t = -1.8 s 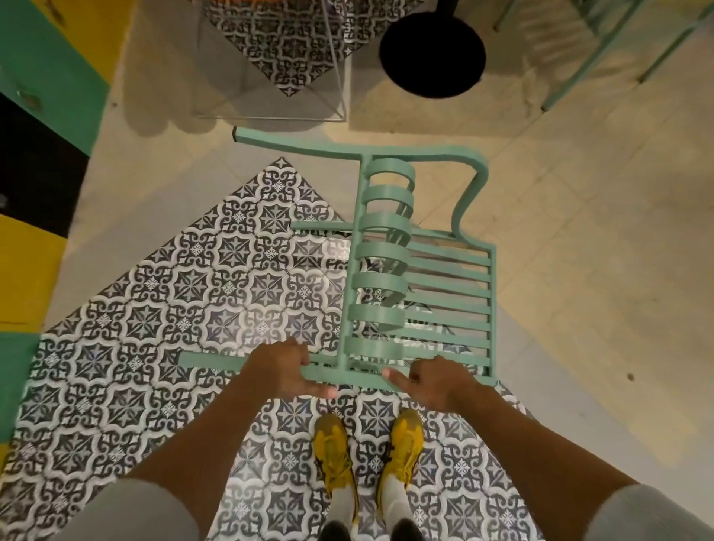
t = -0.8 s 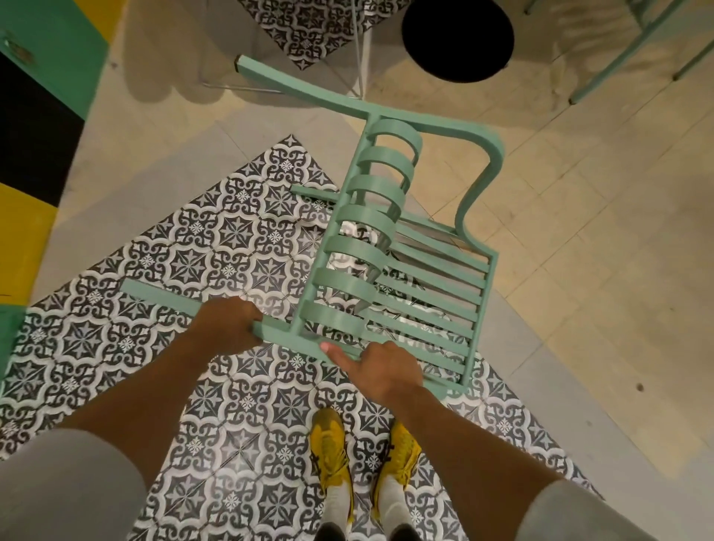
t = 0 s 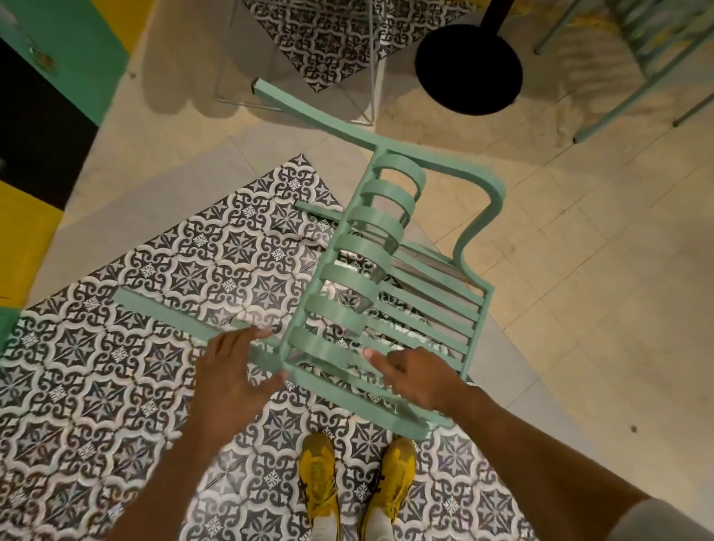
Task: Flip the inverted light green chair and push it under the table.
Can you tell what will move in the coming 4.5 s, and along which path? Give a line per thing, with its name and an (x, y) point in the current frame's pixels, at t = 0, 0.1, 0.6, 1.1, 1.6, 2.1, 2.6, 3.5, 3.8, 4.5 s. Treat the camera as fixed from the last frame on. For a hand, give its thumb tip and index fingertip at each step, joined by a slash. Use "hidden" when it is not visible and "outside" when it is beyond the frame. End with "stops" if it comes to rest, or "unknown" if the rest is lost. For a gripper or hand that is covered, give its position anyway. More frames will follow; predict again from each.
light green slatted chair: (370, 284) (368, 282) (363, 280) (363, 283) (367, 277) (391, 262) (377, 269) (410, 282) (413, 284) (419, 293)
left hand: (290, 374)/(270, 336) (281, 362)/(256, 354) (293, 383)/(357, 380) (291, 374)/(348, 386) (275, 318)/(321, 339) (298, 275)/(338, 302) (277, 234)/(299, 277) (322, 205)/(320, 253) (326, 243)/(320, 268) (307, 278)/(302, 309)
right hand: (366, 348)/(392, 383) (382, 326)/(408, 361) (377, 201)/(412, 188) (369, 200)/(396, 194) (403, 186)/(417, 196) (439, 183)/(457, 191) (435, 199)/(460, 210) (475, 241)/(492, 254) (502, 276)/(533, 268) (585, 326)/(532, 358)

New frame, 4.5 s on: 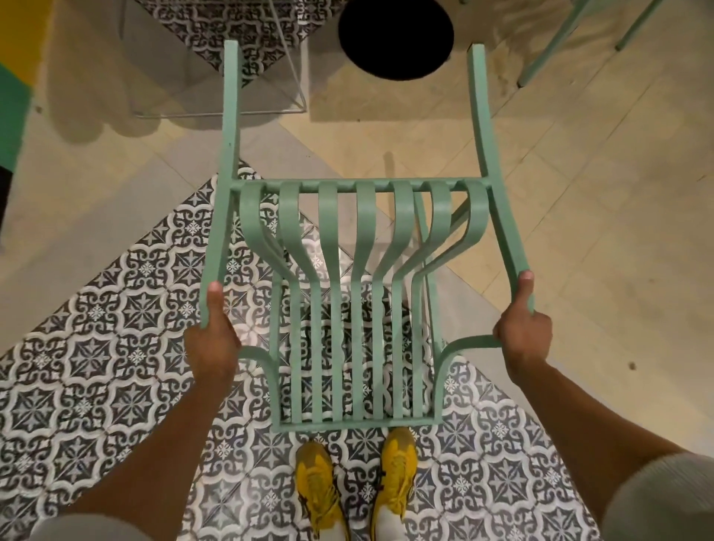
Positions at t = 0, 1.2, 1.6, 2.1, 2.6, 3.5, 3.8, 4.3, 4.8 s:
light green slatted chair: (355, 277) (363, 409) (363, 389) (371, 367) (383, 396) (390, 414) (389, 421) stops
left hand: (218, 286)/(233, 321) (157, 176)/(165, 246) (161, 162)/(166, 226) (218, 392)/(210, 442) (217, 365)/(215, 376) (247, 332)/(230, 364) (257, 335)/(220, 322) outside outside
right hand: (536, 274)/(496, 320) (652, 222)/(592, 285) (540, 371)/(530, 415) (541, 384)/(541, 411) (574, 364)/(570, 383) (550, 355)/(560, 377) (547, 340)/(588, 336) outside outside

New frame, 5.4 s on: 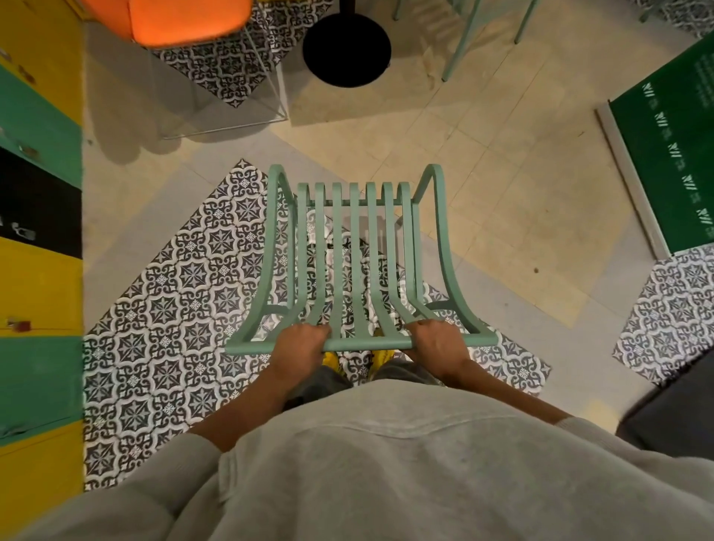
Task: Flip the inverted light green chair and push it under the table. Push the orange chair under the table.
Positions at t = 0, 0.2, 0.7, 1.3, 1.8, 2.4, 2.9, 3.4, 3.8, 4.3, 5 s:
light green slatted chair: (355, 273) (357, 265) (366, 222) (379, 171) (380, 128) (376, 86) (375, 61) (373, 62) (371, 61) (314, 34) (314, 34)
left hand: (318, 346)/(324, 334) (318, 333)/(326, 323) (339, 272)/(338, 264) (379, 188)/(373, 183) (372, 124)/(373, 122) (378, 48)/(381, 48) (380, 9)/(382, 10) (376, 10)/(378, 10) (376, 8)/(376, 8) outside outside
right hand: (402, 340)/(413, 329) (402, 326)/(412, 311) (414, 262)/(424, 254) (447, 177)/(458, 174) (442, 110)/(454, 110) (445, 41)/(449, 41) outside/(450, 0) outside outside outside outside

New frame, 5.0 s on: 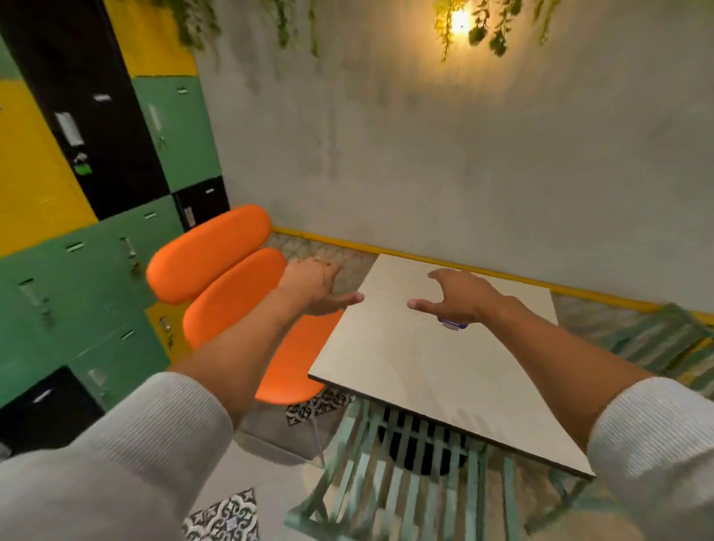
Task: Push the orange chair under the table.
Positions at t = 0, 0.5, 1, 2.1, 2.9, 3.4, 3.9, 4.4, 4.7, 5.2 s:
orange padded chair: (262, 318) (262, 318) (262, 318) (262, 318) (262, 315) (277, 303) (286, 297) (305, 297) (315, 295) (322, 295)
left hand: (367, 294)/(341, 262) (150, 304)/(122, 273) (84, 287)/(90, 248) (177, 222)/(215, 209) (219, 225)/(239, 226) (235, 213)/(253, 217) (242, 209)/(260, 214) (255, 212)/(273, 212) (264, 211)/(281, 209) (268, 211)/(285, 208)
right hand: (406, 302)/(431, 271) (197, 289)/(230, 251) (130, 271)/(167, 251) (160, 229)/(195, 233) (188, 240)/(200, 245) (211, 228)/(225, 233) (221, 223)/(225, 237) (236, 225)/(239, 234) (247, 222)/(250, 234) (252, 224)/(256, 233)

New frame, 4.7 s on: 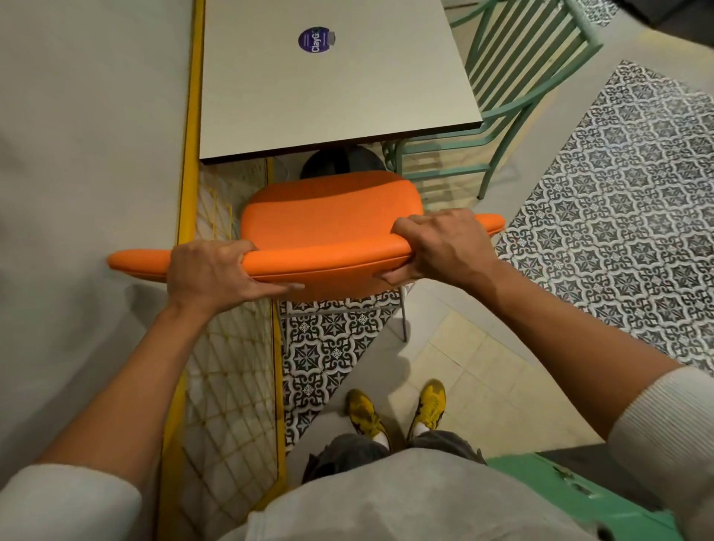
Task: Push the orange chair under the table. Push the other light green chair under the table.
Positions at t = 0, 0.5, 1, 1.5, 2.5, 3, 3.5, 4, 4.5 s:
orange padded chair: (329, 240) (327, 227) (326, 227) (316, 221) stops
left hand: (297, 283)/(246, 267) (296, 268)/(241, 254) (301, 272)/(262, 252) (478, 246)/(461, 187) (701, 235)/(652, 200) outside/(655, 128) outside/(668, 57) outside outside
right hand: (378, 276)/(409, 235) (374, 258)/(404, 221) (367, 257)/(400, 229) (474, 247)/(510, 196) outside outside outside outside outside

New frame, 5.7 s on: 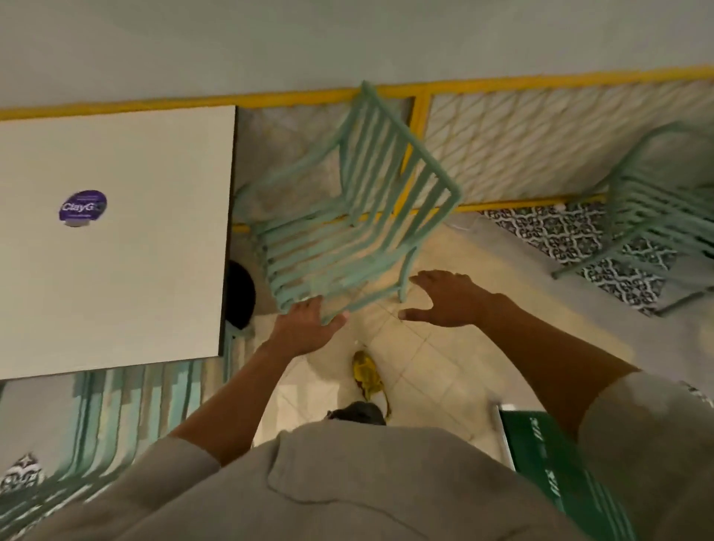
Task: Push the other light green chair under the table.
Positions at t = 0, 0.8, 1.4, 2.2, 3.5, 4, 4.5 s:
light green slatted chair: (351, 218) (351, 218) (356, 211) (370, 193) (333, 166) (339, 152) (349, 158)
left hand: (347, 312)/(322, 292) (392, 164)/(364, 183) (429, 165)/(420, 170) (431, 189)/(420, 190) (381, 183)/(369, 187) (386, 178)/(374, 184) (400, 246)/(359, 267)
right hand: (399, 313)/(412, 274) (381, 132)/(371, 128) (393, 135)/(397, 132) (421, 138)/(407, 142) (375, 129)/(369, 133) (382, 136)/(371, 134) (397, 213)/(361, 209)

